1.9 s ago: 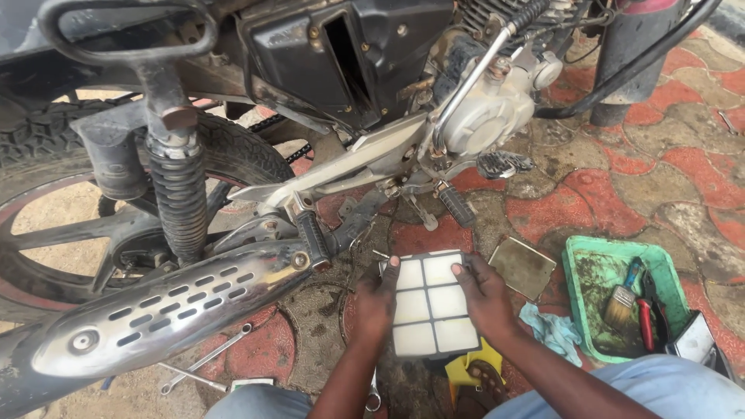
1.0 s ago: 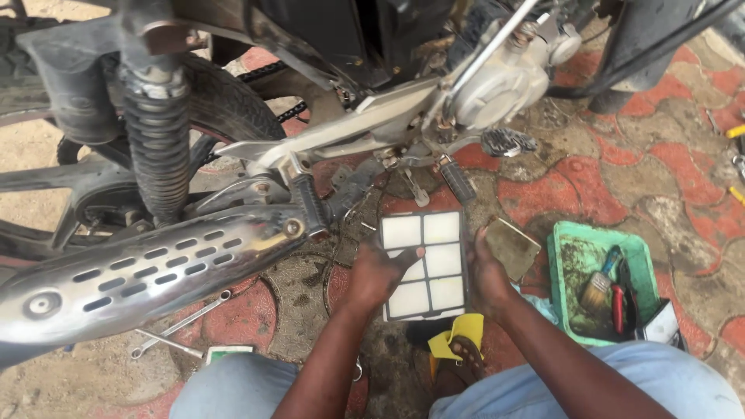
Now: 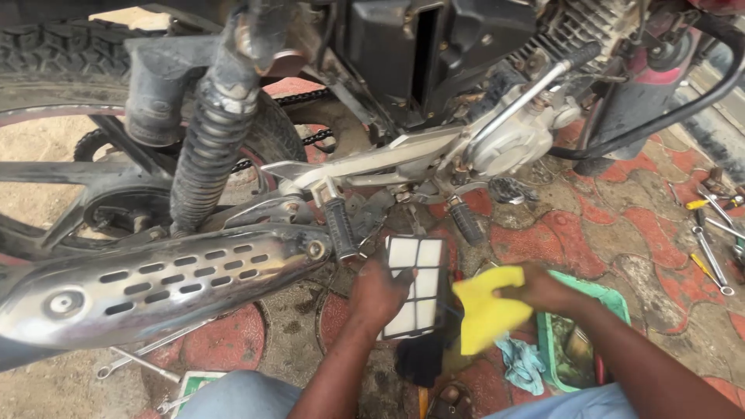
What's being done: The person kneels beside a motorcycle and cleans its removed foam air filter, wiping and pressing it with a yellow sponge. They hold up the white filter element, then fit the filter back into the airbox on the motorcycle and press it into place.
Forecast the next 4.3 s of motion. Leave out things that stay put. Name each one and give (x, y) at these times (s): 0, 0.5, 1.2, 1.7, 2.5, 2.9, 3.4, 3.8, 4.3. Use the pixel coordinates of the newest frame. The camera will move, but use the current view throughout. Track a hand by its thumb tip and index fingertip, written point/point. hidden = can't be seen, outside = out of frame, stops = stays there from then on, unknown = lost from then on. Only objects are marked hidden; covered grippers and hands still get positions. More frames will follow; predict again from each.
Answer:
white air filter element with black grid frame: (413, 286) (423, 311) (431, 323) (428, 311) (429, 313) (418, 311) (374, 318) (387, 318) (395, 312)
yellow foam sheet: (490, 307) (447, 313) (459, 313) (450, 307) (449, 307) (440, 309) (392, 317) (403, 315) (414, 310)
square metal mesh screen: (500, 291) (500, 291) (500, 291) (500, 291) (500, 291) (500, 291) (500, 291) (500, 291) (521, 279)
left hand: (415, 271)/(397, 255) (410, 290)/(407, 285) (439, 289)/(423, 283) (432, 282)/(426, 273) (434, 283)/(428, 267) (425, 290)/(422, 285) (385, 301)/(373, 290) (392, 300)/(385, 289) (401, 295)/(387, 292)
right hand: (496, 297)/(494, 285) (442, 295)/(441, 283) (440, 293)/(447, 269) (459, 285)/(467, 270) (416, 322)/(440, 266) (410, 325)/(435, 273) (467, 298)/(472, 287) (487, 301)/(503, 266) (526, 270)/(526, 264)

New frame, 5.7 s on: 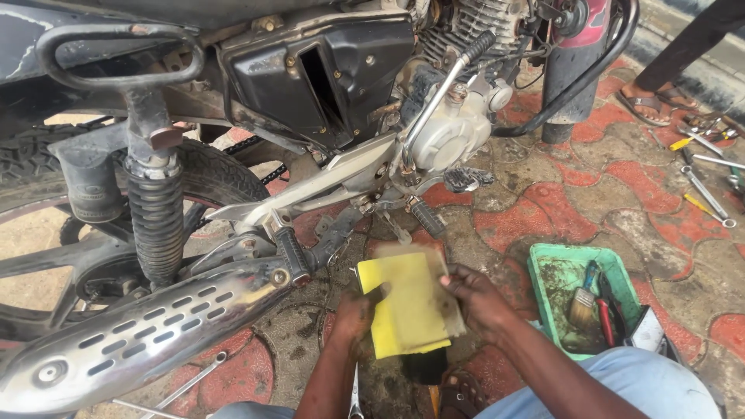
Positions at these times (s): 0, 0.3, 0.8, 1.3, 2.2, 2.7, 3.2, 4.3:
yellow foam sheet: (398, 306) (405, 311) (406, 313) (414, 309) (409, 321) (413, 314) (416, 299) hidden
square metal mesh screen: (419, 298) (462, 307) (420, 305) (419, 306) (410, 316) (414, 308) (418, 292) hidden
left hand: (388, 285)/(385, 276) (395, 288)/(396, 281) (371, 294)/(396, 286) (364, 267)/(400, 274) (359, 264)/(390, 277) (380, 266)/(369, 264) (405, 286)/(389, 274) (407, 294)/(392, 269)
right hand: (447, 274)/(437, 271) (458, 275)/(448, 269) (398, 322)/(379, 310) (435, 289)/(438, 272) (416, 316)/(446, 256) (427, 302)/(419, 300) (434, 290)/(424, 287) (440, 299)/(437, 289)

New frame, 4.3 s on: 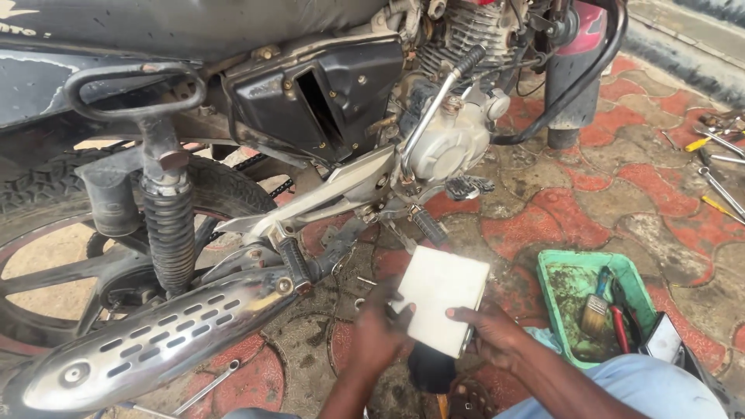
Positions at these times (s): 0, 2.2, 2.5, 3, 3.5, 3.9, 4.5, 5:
white air filter element with black grid frame: (442, 300) (383, 190) (346, 152) (352, 137) (345, 134) (351, 125) (366, 104) (358, 99)
yellow foam sheet: hidden (402, 181) (354, 143) (359, 132) (352, 129) (360, 124) (374, 88) (365, 85)
left hand: (413, 307)/(399, 282) (349, 147)/(326, 142) (312, 125)/(333, 140) (335, 103)/(333, 106) (341, 103)/(323, 92) (356, 86)/(331, 86) (434, 106)/(346, 79) (419, 98)/(333, 60)
right hand: (447, 311)/(445, 301) (399, 235)/(391, 221) (375, 200)/(360, 149) (378, 179)/(363, 133) (369, 202)/(352, 99) (379, 171)/(361, 92) (375, 121)/(359, 75) (369, 121)/(359, 78)

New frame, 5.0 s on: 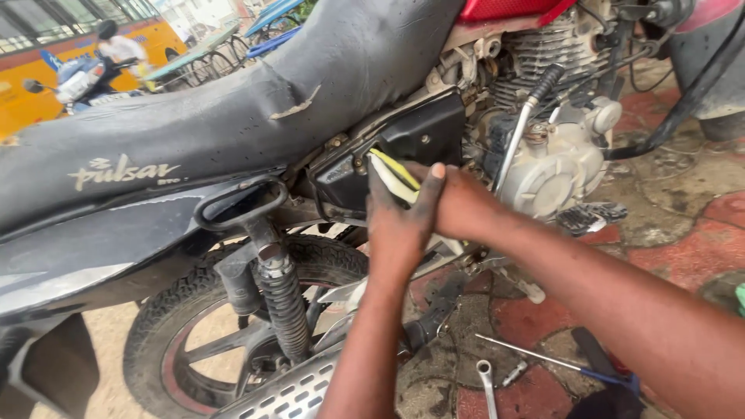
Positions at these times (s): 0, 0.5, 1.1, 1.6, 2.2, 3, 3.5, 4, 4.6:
white air filter element with black grid frame: (393, 183) (391, 177) (379, 193) (386, 187) (393, 183) (408, 214) (424, 247) (442, 301) (465, 370)
yellow foam sheet: (398, 170) (396, 168) (382, 183) (389, 176) (394, 172) (412, 204) (431, 238) (477, 314) (477, 345)
square metal mesh screen: hidden hidden hidden hidden hidden (420, 201) (440, 241) (483, 319) (477, 346)
left hand: (442, 176)/(367, 157) (435, 190)/(372, 160) (414, 182)/(364, 161) (421, 179)/(366, 160) (425, 182)/(370, 159) (418, 201)/(387, 171) (437, 255)/(421, 244) (474, 324)/(448, 293) (454, 345)/(438, 322)
right hand: (407, 198)/(397, 160) (403, 200)/(392, 162) (409, 212)/(396, 170) (410, 207)/(393, 171) (413, 215)/(403, 173) (461, 232)/(446, 243) (497, 278)/(457, 270) (510, 285)/(494, 271) (481, 312)/(464, 295)

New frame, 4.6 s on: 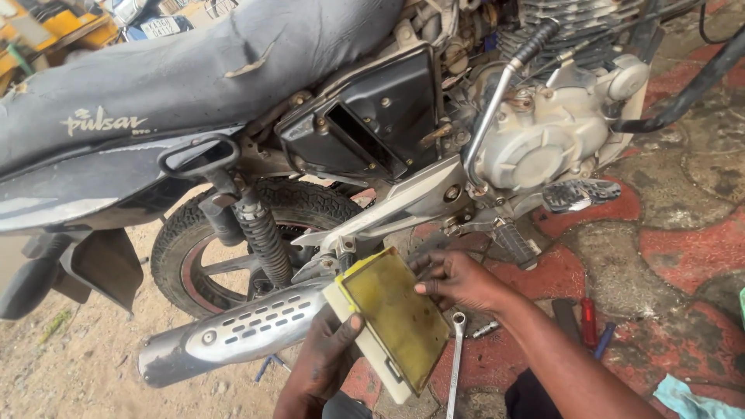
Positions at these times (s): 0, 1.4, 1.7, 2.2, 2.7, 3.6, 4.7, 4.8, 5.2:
white air filter element with black grid frame: (370, 338) (427, 358) (430, 366) (430, 363) hidden hidden (393, 308) (386, 273) (350, 222)
yellow foam sheet: (389, 319) (429, 351) (429, 353) (429, 352) (427, 340) (437, 378) (404, 309) (396, 275) (360, 223)
square metal mesh screen: (398, 319) (429, 349) (438, 346) (438, 340) (434, 339) (441, 379) (414, 309) (406, 277) (364, 224)
left hand: (356, 316)/(368, 292) (425, 359)/(432, 348) (420, 356)/(425, 345) (421, 358)/(426, 346) (405, 340)/(417, 331) (416, 346)/(407, 329) (393, 325)/(375, 307) (387, 291)/(364, 267) (341, 204)/(321, 171)
right hand: (416, 289)/(411, 270) (426, 377)/(430, 364) (446, 367)/(445, 356) (446, 363)/(442, 350) (416, 379)/(418, 353) (451, 342)/(454, 327) (450, 296)/(417, 299) (436, 259)/(410, 261) (394, 193)/(390, 196)

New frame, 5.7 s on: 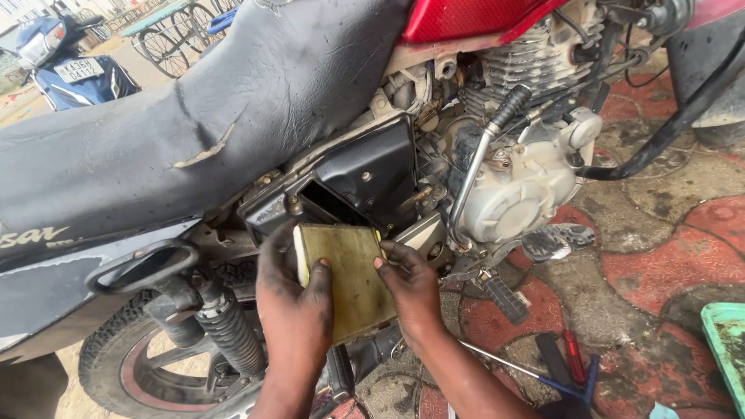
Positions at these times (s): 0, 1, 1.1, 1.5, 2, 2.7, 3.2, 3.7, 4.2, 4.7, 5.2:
white air filter element with black grid frame: (328, 279) (360, 241) (361, 243) (349, 245) (328, 215) (318, 219) (327, 216) (309, 220) (315, 208) (312, 206) (326, 220)
yellow foam sheet: (342, 280) (364, 235) (364, 235) (353, 237) (331, 206) (318, 208) (330, 205) (315, 213) (320, 202) stops
square metal mesh screen: (347, 280) (369, 234) (370, 235) (357, 236) hidden hidden hidden hidden hidden hidden hidden
left hand: (323, 264)/(295, 222) (329, 211)/(301, 191) (328, 210)/(303, 189) (318, 204)/(304, 185) (345, 205)/(295, 196) (331, 223)/(285, 199) (326, 229)/(288, 195) (321, 245)/(301, 218) (316, 232)/(290, 191) (303, 222)/(286, 191) (300, 214)/(277, 180)
right hand: (376, 266)/(380, 247) (396, 232)/(391, 228) (394, 232)/(388, 228) (374, 260)/(378, 225) (365, 250)/(374, 226) (352, 248)/(353, 215) (366, 244)/(361, 219) (346, 248)/(335, 215) (346, 221)/(327, 194) (332, 210)/(330, 185) (351, 233)/(352, 227)

